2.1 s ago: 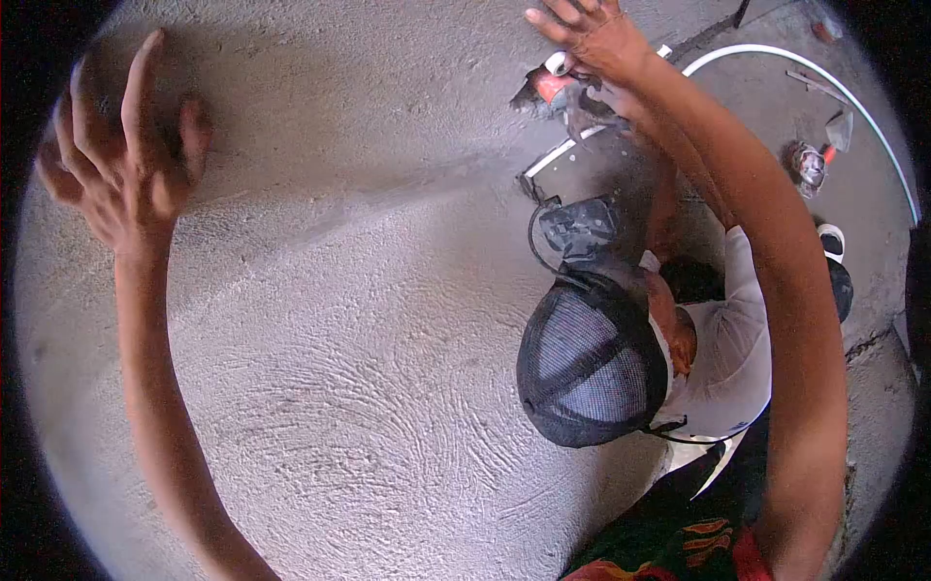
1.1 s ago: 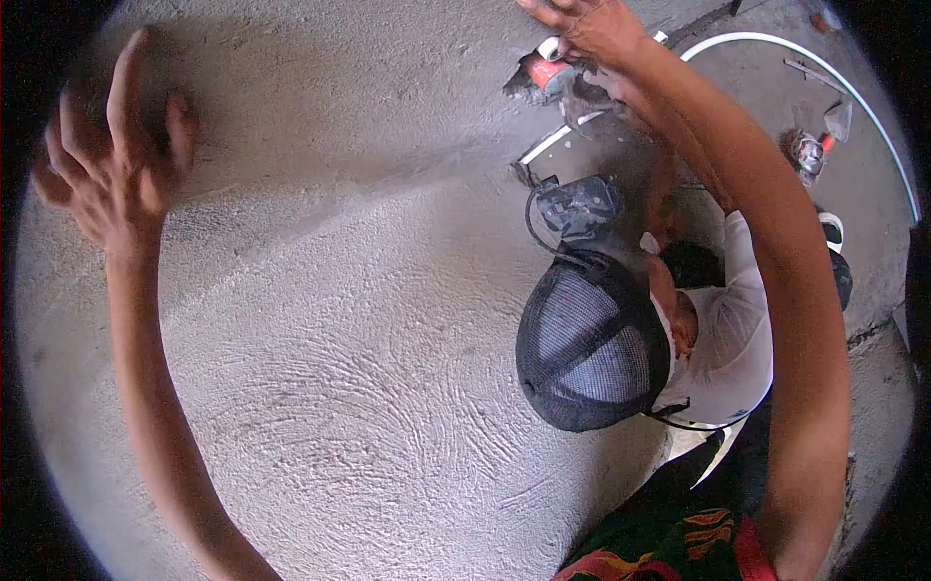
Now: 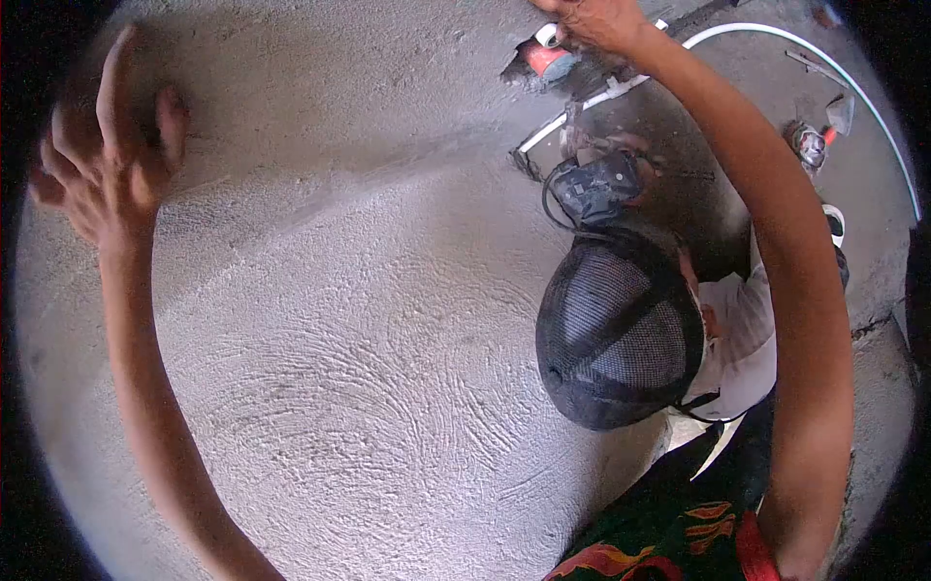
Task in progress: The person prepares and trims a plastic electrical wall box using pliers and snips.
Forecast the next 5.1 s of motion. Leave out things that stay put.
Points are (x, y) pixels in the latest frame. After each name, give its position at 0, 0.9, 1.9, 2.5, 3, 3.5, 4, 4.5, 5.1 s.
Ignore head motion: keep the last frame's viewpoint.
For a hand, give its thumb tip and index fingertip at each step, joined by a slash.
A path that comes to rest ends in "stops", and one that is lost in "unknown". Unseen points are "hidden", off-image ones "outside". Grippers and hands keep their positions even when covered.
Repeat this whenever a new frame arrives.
left hand: (164, 92)/(151, 34) (147, 97)/(132, 50) (152, 94)/(139, 50) (144, 103)/(130, 59) (155, 103)/(136, 60) (161, 101)/(139, 57) (147, 87)/(132, 40) (141, 87)/(130, 44) (141, 94)/(130, 47)
right hand: (538, 51)/outside (541, 29)/outside (544, 22)/outside (550, 54)/outside (547, 53)/outside (554, 46)/outside stops

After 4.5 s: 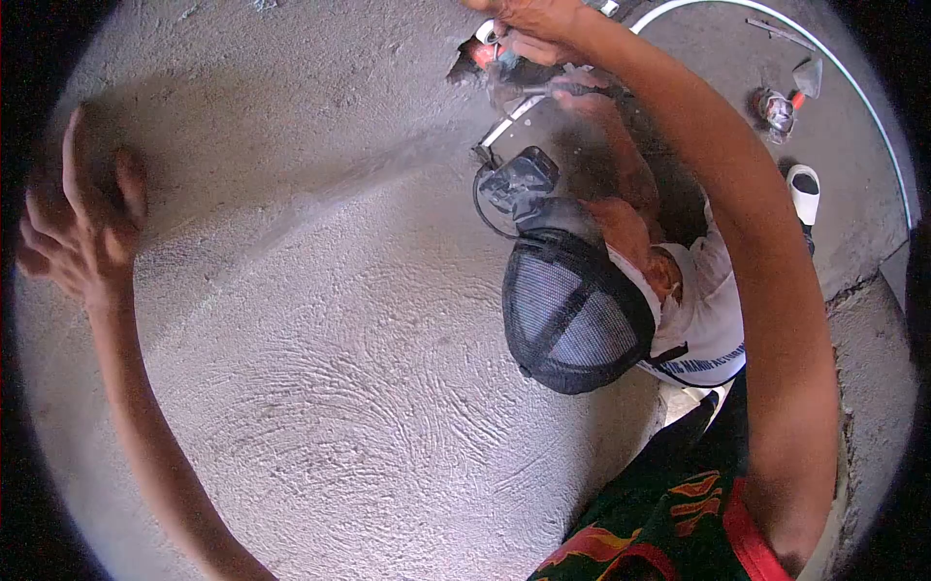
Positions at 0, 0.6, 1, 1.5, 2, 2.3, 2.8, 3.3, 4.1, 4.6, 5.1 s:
left hand: (101, 148)/(84, 113) (103, 153)/(84, 114) (111, 156)/(88, 119) (104, 153)/(85, 115) (121, 156)/(90, 122) (116, 156)/(89, 120) (121, 148)/(95, 109) (123, 156)/(90, 120) (119, 154)/(85, 116) (115, 160)/(89, 121) (104, 153)/(83, 114)

